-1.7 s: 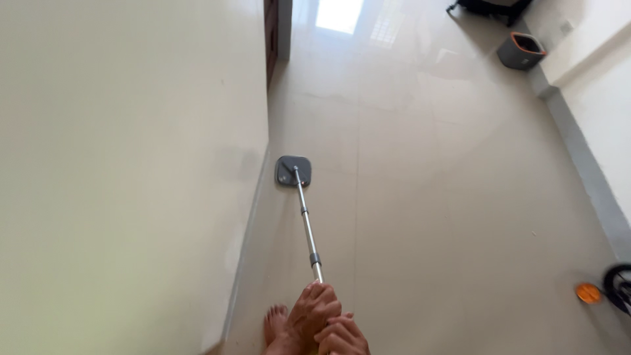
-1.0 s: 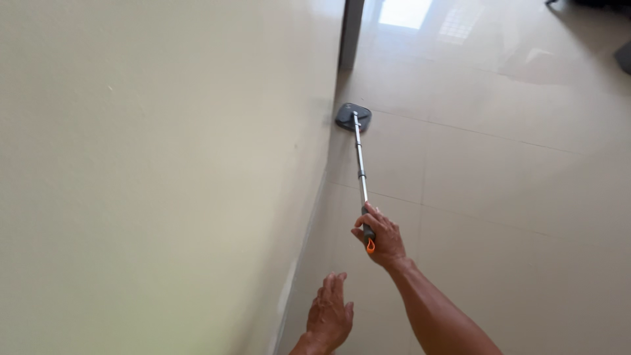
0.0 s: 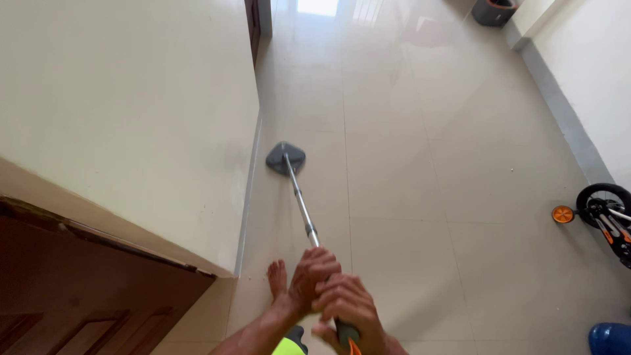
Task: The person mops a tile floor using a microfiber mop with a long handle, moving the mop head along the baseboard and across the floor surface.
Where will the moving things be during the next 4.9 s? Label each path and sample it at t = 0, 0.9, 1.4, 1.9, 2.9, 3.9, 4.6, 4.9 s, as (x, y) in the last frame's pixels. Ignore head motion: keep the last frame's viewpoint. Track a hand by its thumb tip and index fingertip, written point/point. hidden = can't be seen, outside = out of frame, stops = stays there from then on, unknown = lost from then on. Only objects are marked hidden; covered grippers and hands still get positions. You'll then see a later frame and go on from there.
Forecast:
gray flat mop with long metal handle: (300, 200) (285, 108) (282, 147) (280, 234) (304, 107) (288, 231) (297, 169) (303, 105)
left hand: (348, 273)/(333, 278) (295, 207)/(289, 185) (290, 238)/(276, 213) (317, 309)/(316, 307) (300, 241)/(289, 214) (312, 314)/(315, 300) (290, 247)/(298, 241) (282, 235)/(272, 210)
right hand: (311, 327)/(329, 321) (285, 168)/(292, 171) (281, 234)/(286, 231) outside (299, 164)/(306, 163) outside (279, 255)/(298, 265) (290, 169)/(300, 174)

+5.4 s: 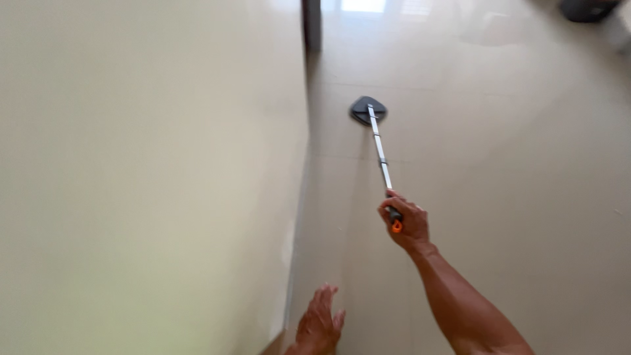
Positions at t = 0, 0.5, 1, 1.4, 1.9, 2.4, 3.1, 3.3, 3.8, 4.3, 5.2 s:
gray flat mop with long metal handle: (380, 146) (394, 232) (406, 335) (396, 226) (404, 125) (411, 152) (440, 349) (444, 351) (437, 219) (436, 119) (477, 303)
left hand: (342, 313)/(331, 290) (389, 327)/(383, 286) outside (390, 313)/(400, 284) (375, 269)/(364, 241) (384, 295)/(374, 271) outside outside (426, 323)/(422, 277) (397, 275)/(383, 247) outside/(462, 332)
right hand: (382, 209)/(385, 207) (390, 335)/(396, 331) outside (390, 346)/outside (394, 192)/(402, 189) (412, 222)/(418, 220) outside outside (432, 326)/(447, 336) (427, 169)/(436, 170) outside

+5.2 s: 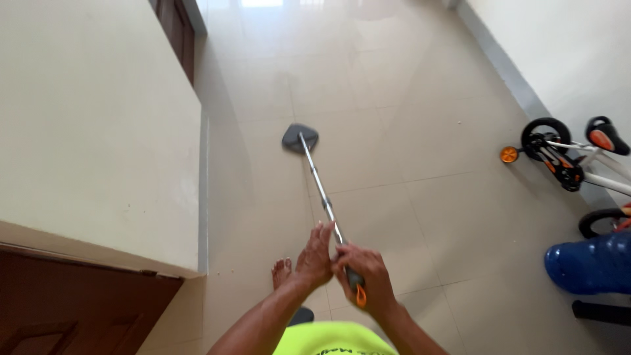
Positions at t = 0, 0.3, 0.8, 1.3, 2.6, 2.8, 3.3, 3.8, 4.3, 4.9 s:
gray flat mop with long metal handle: (317, 180) (325, 210) (315, 149) (299, 64) (352, 201) (347, 182) (324, 82) (320, 70) (363, 153) (377, 196)
left hand: (341, 255)/(330, 221) (358, 287)/(354, 269) (347, 226)/(338, 206) (300, 204)/(282, 184) (391, 274)/(378, 266) (385, 256)/(370, 254) (339, 197)/(322, 170) (324, 205)/(307, 190) (378, 243)/(363, 214) (414, 273)/(402, 270)
right hand: (335, 269)/(340, 265) (335, 328)/(347, 331) (329, 239)/(339, 243) (304, 110)/(309, 111) (367, 318)/(379, 315) (359, 286)/(374, 296) (332, 141)/(339, 143) (330, 122)/(334, 122) (377, 236)/(384, 233) (402, 309)/(416, 312)

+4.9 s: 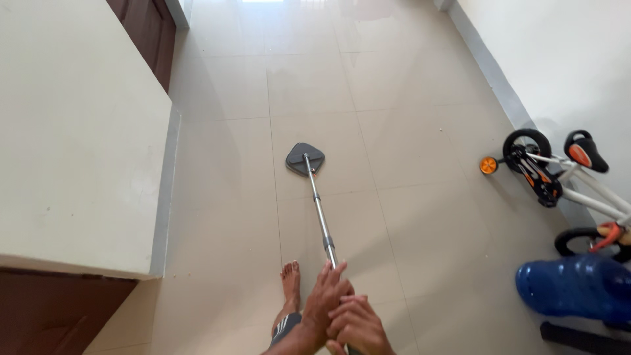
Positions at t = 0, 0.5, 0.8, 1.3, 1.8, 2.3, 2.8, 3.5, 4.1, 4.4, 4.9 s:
gray flat mop with long metal handle: (319, 209) (297, 96) (295, 65) (298, 102) (329, 201) (327, 174) (306, 74) (332, 134) (364, 208) (341, 176) (325, 75)
left hand: (358, 292)/(346, 288) (315, 211)/(305, 176) (301, 207)/(284, 181) (308, 227)/(293, 204) (350, 281)/(349, 240) (363, 253)/(354, 234) (316, 209)/(297, 188) (342, 232)/(328, 206) (386, 277)/(387, 263) (370, 259)/(360, 249) (319, 202)/(304, 185)
right hand: (325, 338)/(343, 340) (310, 162)/(318, 169) (302, 114)/(305, 113) (309, 160)/(314, 159) (338, 308)/(351, 307) (338, 274)/(358, 285) (307, 128)/(316, 131) (339, 220)/(347, 217) (375, 329)/(394, 329) (344, 283)/(368, 291) (325, 139)/(331, 138)

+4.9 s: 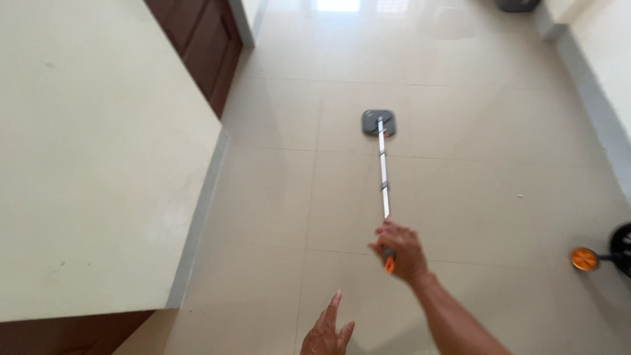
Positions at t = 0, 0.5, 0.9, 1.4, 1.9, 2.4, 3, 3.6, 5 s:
gray flat mop with long metal handle: (384, 166) (382, 177) (408, 309) outside (412, 248) (399, 155) (421, 265) outside (440, 171)
left hand: (352, 325)/(337, 293) (360, 330)/(344, 299) outside outside outside/(395, 318) (366, 311)/(352, 289) outside outside (408, 328)/(394, 293)
right hand: (371, 246)/(379, 247) (375, 248)/(386, 251) outside outside outside (393, 211)/(401, 212) outside outside (443, 242)/(448, 239)

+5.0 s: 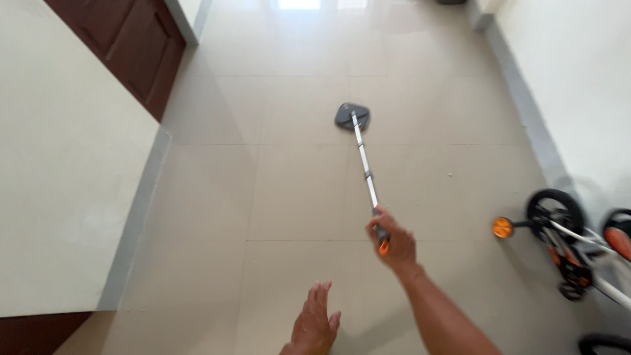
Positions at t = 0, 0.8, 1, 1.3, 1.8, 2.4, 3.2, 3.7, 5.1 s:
gray flat mop with long metal handle: (364, 158) outside outside (403, 335) (380, 161) (390, 155) outside (423, 242) (463, 321)
left hand: (338, 313)/(327, 281) outside outside outside (365, 310)/(351, 281) (368, 316)/(357, 298) outside outside/(450, 331) outside
right hand: (369, 227)/(374, 224) outside outside outside (383, 234)/(393, 237) (400, 228)/(408, 226) outside outside outside

